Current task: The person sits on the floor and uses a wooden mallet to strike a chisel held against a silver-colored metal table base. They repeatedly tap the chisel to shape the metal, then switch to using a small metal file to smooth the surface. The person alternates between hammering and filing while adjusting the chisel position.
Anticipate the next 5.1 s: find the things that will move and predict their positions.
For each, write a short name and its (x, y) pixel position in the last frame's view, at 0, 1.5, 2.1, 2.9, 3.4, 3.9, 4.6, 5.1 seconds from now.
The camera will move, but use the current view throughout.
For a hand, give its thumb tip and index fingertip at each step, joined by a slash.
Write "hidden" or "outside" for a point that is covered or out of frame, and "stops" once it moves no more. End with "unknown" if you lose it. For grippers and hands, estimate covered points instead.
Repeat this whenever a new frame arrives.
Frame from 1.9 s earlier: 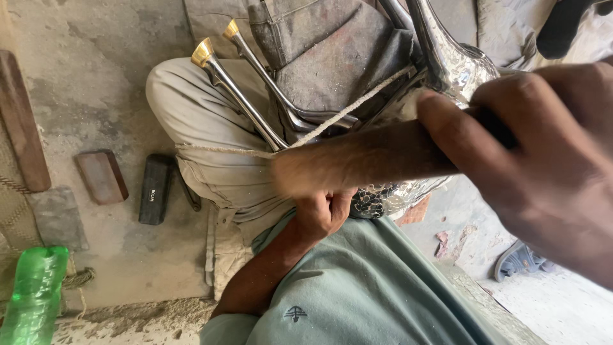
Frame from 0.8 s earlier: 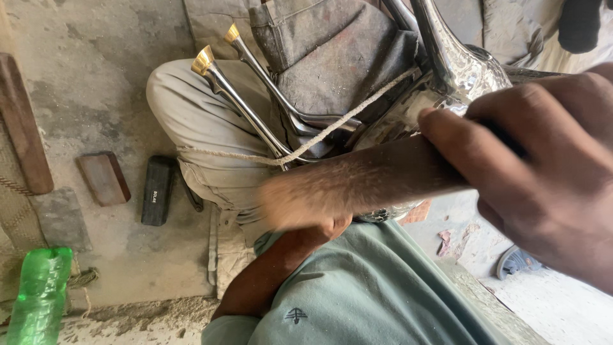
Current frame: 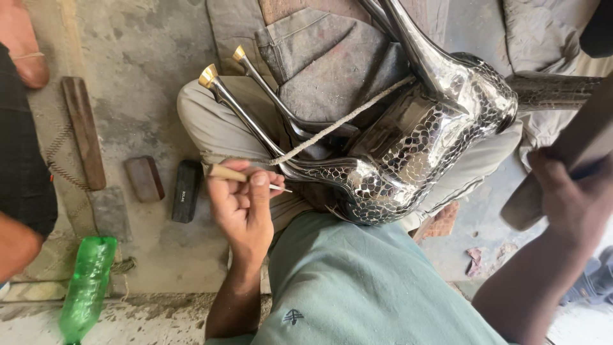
wooden mallet bar: (565, 153) (463, 75) (463, 77) (459, 110) (443, 90) (414, 93) (413, 87) (412, 72)
small wooden-handled chisel: (244, 178) (337, 150) (340, 149) (338, 149) (325, 150) (332, 147) stops
left hand: (260, 175)/(245, 163) (354, 155)/(340, 144) (355, 153)/(343, 144) (353, 152)/(342, 144) (346, 151)/(333, 147) (350, 149)/(337, 144) stops
right hand: (537, 162)/(550, 154) (498, 92)/(467, 51) (505, 99)/(475, 39) (493, 88)/(468, 54) (494, 83)/(470, 45) (468, 80)/(439, 45) (468, 72)/(445, 44) (467, 78)/(444, 54)

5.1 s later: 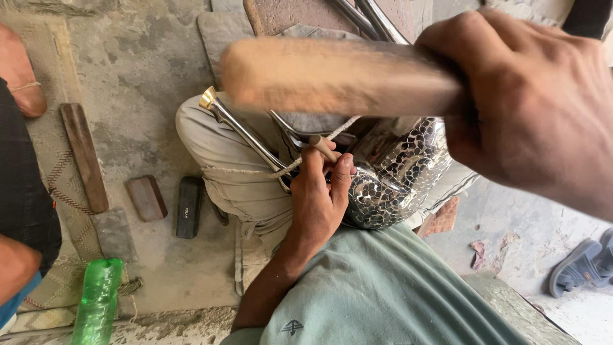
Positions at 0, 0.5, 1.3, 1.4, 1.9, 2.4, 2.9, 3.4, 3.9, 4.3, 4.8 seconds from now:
wooden mallet bar: (402, 80) (422, 105) (414, 108) (403, 66) (404, 99) (409, 111) (433, 127) (417, 122) (409, 130) (393, 133) (390, 131)
small wooden-handled chisel: (329, 152) (332, 157) (335, 166) (332, 159) (331, 162) (331, 162) (333, 163) (317, 179) (326, 174) stops
left hand: (348, 157)/(337, 149) (350, 158)/(339, 155) (351, 163)/(340, 161) (350, 164)/(339, 159) (352, 167)/(342, 163) (349, 167)/(340, 163) (344, 166)/(336, 162) (340, 174)/(323, 169) (342, 174)/(335, 167) stops
right hand: (455, 83)/(431, 61) (454, 84)/(428, 58) (449, 91)/(433, 66) (455, 90)/(431, 64) (454, 93)/(422, 66) (458, 105)/(431, 76) (467, 117)/(448, 96) (461, 105)/(445, 88) (407, 108)/(417, 95) (426, 114)/(431, 96) (431, 117)/(417, 90)

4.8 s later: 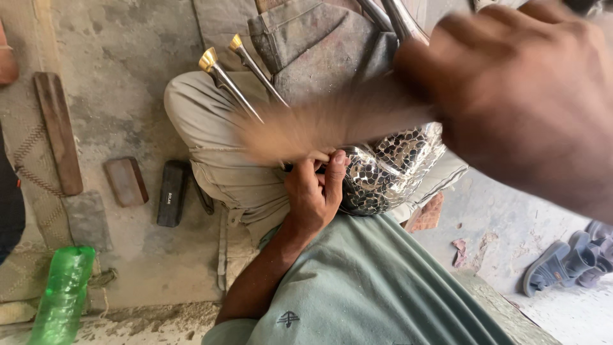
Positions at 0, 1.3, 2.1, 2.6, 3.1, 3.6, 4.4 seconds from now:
wooden mallet bar: (393, 103) (391, 119) (352, 142) (376, 151) (486, 91) (460, 108) (459, 112)
small wooden-handled chisel: (321, 156) (326, 174) hidden hidden (354, 157) (352, 165) (346, 163)
left hand: (339, 158)/(330, 153) (335, 180)/(319, 163) (337, 182)/(334, 171) (338, 182)/(327, 169) (368, 172)/(357, 149) (363, 173)/(351, 160) (359, 175)/(345, 166)
right hand: (434, 90)/(423, 61) (457, 142)/(435, 82) (385, 138)/(349, 93) (459, 144)/(425, 102) (504, 131)/(514, 74) (487, 123)/(484, 74) (486, 130)/(477, 97)

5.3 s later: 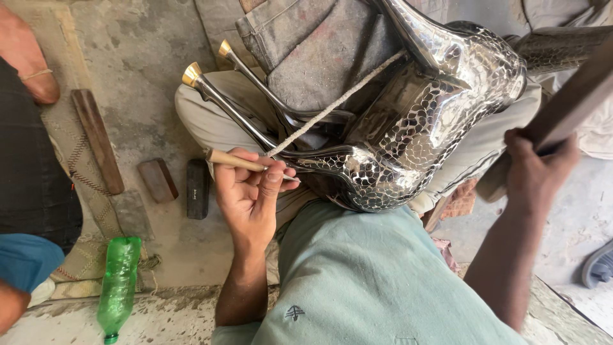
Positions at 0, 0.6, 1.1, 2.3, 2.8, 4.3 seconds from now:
wooden mallet bar: (554, 120) (430, 125) stops
small wooden-handled chisel: (249, 166) (214, 191) (192, 211) (200, 197) hidden hidden
patterned silver animal-shaped metal base: (426, 125) (426, 125) (393, 79) (401, 39) stops
brown rectangular sharpening stone: (158, 180) (158, 180) (158, 180) (158, 180) (155, 177) (393, 147)
small white bottle: hidden hidden hidden hidden outside (513, 167)
left hand: (276, 170)/(256, 156) (221, 186)/(213, 176) (190, 188)/(179, 189) (204, 172)/(189, 173) (181, 163)/(133, 163) (383, 166)/(408, 153)
right hand: (510, 125)/(541, 111) (458, 135)/(508, 102) (343, 165)/(421, 40) (477, 85)/(546, 53) (475, 94)/(535, 62) (481, 170)/(505, 142)

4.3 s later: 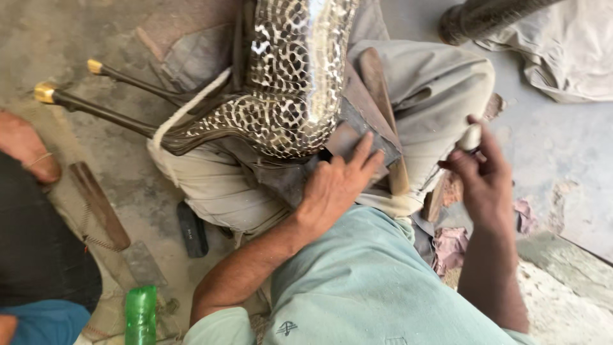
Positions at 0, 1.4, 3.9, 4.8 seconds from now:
small wooden-handled chisel: hidden (314, 213) (334, 220) (340, 201)
brown rectangular sharpening stone: (351, 147) (352, 153) (352, 153) (345, 163)
small white bottle: (469, 137) (368, 168) hidden hidden
left hand: (355, 167)/(376, 148) (310, 198)/(308, 181) (351, 207)/(331, 174) (360, 203)/(332, 153)
right hand: (451, 148)/(470, 112) (393, 176)/(393, 159) (425, 71)/(420, 47) (358, 199)/(353, 153)

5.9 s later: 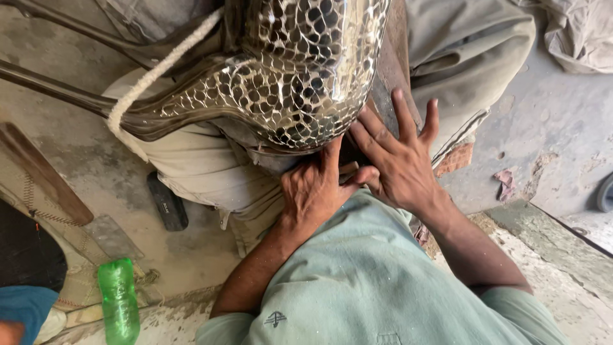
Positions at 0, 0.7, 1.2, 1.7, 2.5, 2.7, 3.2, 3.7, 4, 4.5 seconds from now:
brown rectangular sharpening stone: (356, 146) (373, 131) (363, 140) (363, 140) (363, 140) (363, 140) (363, 140) (363, 140) hidden hidden
orange rag: (456, 158) (456, 158) (456, 158) (454, 158) (391, 127) (387, 101) (386, 118) (381, 137) (380, 131) (385, 139)
left hand: (369, 176)/(335, 125) (374, 176)/(340, 119) (365, 178)/(327, 124) (366, 180)/(327, 124) (376, 183)/(339, 126) (377, 179)/(342, 124) (376, 181)/(333, 132) (378, 181)/(335, 134) (376, 180)/(337, 131) (381, 176)/(349, 130)
right hand: (364, 186)/(358, 130) (367, 197)/(369, 137) (482, 140)/(498, 130) (461, 125)/(470, 124) (373, 162)/(382, 138) (368, 138)/(372, 121) (369, 148)/(378, 132) (370, 151)/(374, 143) (375, 157)/(381, 148) (431, 107)/(434, 94)

